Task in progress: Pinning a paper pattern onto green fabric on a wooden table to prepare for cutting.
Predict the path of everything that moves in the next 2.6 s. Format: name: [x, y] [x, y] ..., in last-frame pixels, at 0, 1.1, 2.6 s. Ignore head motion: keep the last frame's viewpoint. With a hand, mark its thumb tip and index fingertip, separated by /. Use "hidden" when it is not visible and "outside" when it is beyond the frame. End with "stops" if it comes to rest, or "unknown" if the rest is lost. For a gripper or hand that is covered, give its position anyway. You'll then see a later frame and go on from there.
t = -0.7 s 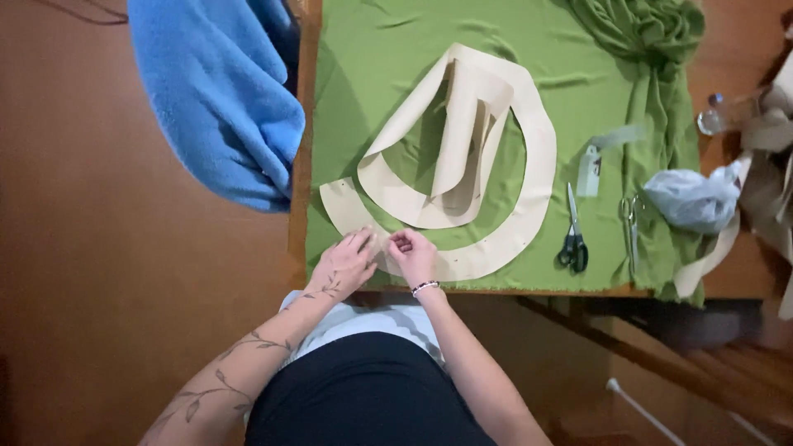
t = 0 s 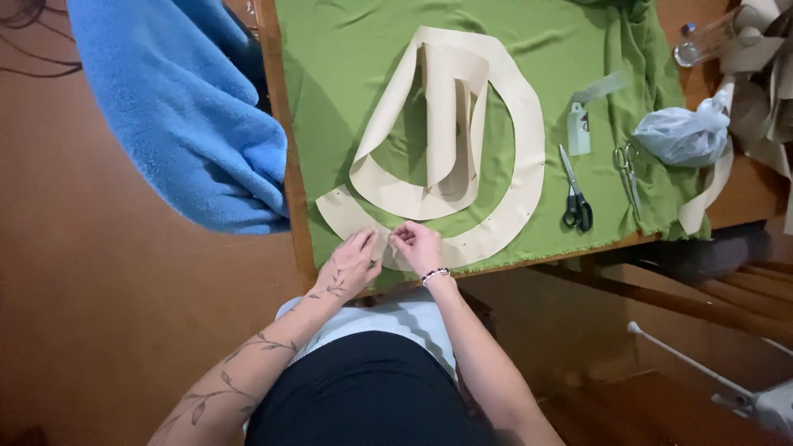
left hand: [378, 262]/[376, 235] [379, 272]/[383, 241] [413, 240]/[383, 199]
right hand: [390, 241]/[391, 238] [392, 246]/[396, 242] [506, 196]/[528, 168]

